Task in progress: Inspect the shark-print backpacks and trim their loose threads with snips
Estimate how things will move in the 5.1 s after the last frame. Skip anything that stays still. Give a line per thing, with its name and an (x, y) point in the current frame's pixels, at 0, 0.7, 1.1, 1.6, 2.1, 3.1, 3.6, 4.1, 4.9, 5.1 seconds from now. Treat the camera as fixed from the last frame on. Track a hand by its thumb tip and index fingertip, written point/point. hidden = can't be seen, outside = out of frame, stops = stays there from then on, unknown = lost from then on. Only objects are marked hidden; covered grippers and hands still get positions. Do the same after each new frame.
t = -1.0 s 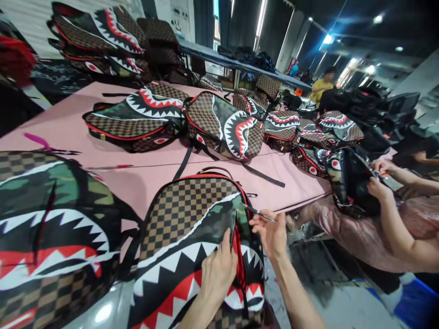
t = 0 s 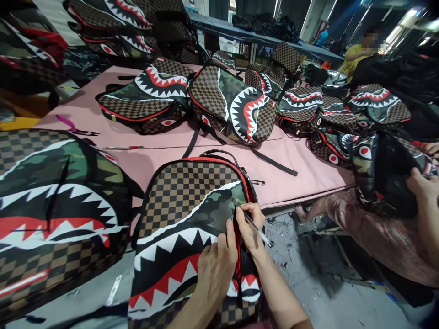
slim pen with black tip: (256, 228) (255, 230) (252, 232) (255, 229) (256, 225) (249, 218) (249, 220) (248, 225) (254, 222) (251, 223)
left hand: (220, 243)/(232, 221) (220, 247)/(230, 226) (221, 246)/(230, 226) (221, 249)/(232, 227) (224, 247)/(234, 224) (233, 232)/(237, 217) stops
right hand: (239, 209)/(241, 210) (240, 208)/(242, 212) (236, 211)/(236, 213) (239, 210)/(239, 214) (241, 210)/(243, 214) (239, 205)/(238, 206) (238, 204)/(234, 204) (242, 206)/(236, 205) stops

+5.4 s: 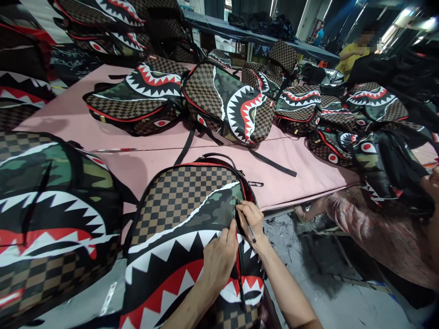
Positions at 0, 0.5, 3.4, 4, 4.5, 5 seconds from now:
checkered camo shark-print backpack: (192, 253) (192, 253) (183, 251) (192, 247) (188, 251) (192, 262)
black thread snips: (257, 184) (257, 184) hidden (270, 198) (242, 274) hidden
slim pen with black tip: (249, 228) (246, 227) (149, 141) stops
left hand: (230, 235)/(234, 221) (229, 235)/(234, 220) (216, 234)/(220, 228) (223, 237)/(215, 231) (145, 248)/(144, 236) (103, 195)/(124, 200)
right hand: (241, 209)/(236, 208) (240, 209)/(235, 208) (247, 188)/(249, 182) (269, 194)/(264, 196) (244, 277)/(240, 265) unknown

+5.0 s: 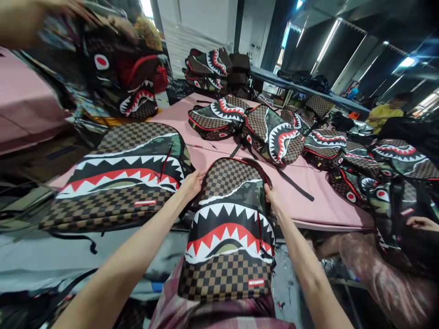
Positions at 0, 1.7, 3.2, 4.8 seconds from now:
checkered camo shark-print backpack: (230, 228) (235, 241) (236, 230) (261, 251)

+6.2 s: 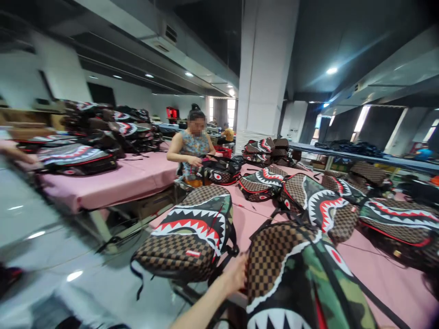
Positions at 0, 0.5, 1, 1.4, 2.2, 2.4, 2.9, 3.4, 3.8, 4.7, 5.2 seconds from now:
checkered camo shark-print backpack: hidden (284, 258) outside outside (261, 320) outside outside outside outside outside outside

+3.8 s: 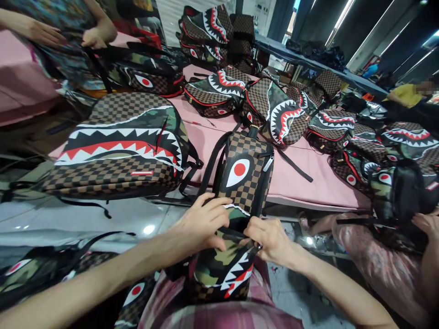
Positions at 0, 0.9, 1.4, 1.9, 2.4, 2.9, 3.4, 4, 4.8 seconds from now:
checkered camo shark-print backpack: (233, 215) (232, 214) (237, 213) (229, 207) (227, 205) (223, 205) (221, 205) (219, 208) (231, 210)
black thread snips: (257, 244) (258, 237) (259, 234) (267, 212) (241, 208) (235, 206) (239, 198) (243, 188) hidden
left hand: (231, 246)/(227, 229) (196, 253)/(211, 258) (198, 231)/(204, 217) (213, 223)/(220, 219) (213, 215)/(217, 220) (215, 217)/(221, 218) (212, 218)/(219, 221) (191, 208)/(205, 194) (209, 248)/(216, 254)
right hand: (245, 239)/(248, 242) (245, 252)/(231, 256) (261, 228)/(255, 228) (262, 217)/(263, 202) (239, 213)/(241, 205) (231, 212)/(237, 213) (228, 213)/(232, 217) (238, 197)/(237, 189) (237, 247)/(235, 253)

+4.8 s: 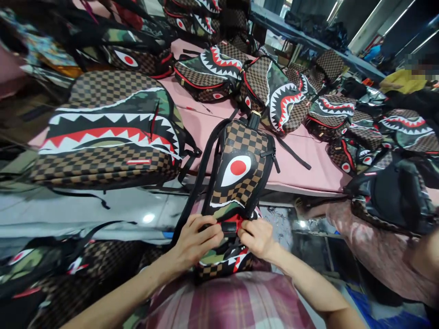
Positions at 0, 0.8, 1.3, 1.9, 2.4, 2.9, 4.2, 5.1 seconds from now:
checkered camo shark-print backpack: (235, 196) (224, 189) (195, 204) (251, 205) (244, 209) (243, 207) (239, 194) (240, 186)
black thread snips: hidden (246, 221) hidden hidden (271, 204) (260, 205) hidden (251, 216)
left hand: (216, 232)/(223, 237) (211, 214)/(213, 216) (152, 209)/(157, 192) (204, 166)/(206, 166) (258, 185)/(273, 167) (253, 190)/(273, 171) (227, 230)/(234, 234) (235, 222)/(239, 229)
right hand: (243, 229)/(240, 235) (245, 217)/(237, 217) (248, 194)/(241, 196) (262, 240)/(241, 236) (268, 204)/(261, 195) (255, 211)/(256, 207) (262, 234)/(251, 233) (257, 223)/(259, 218)

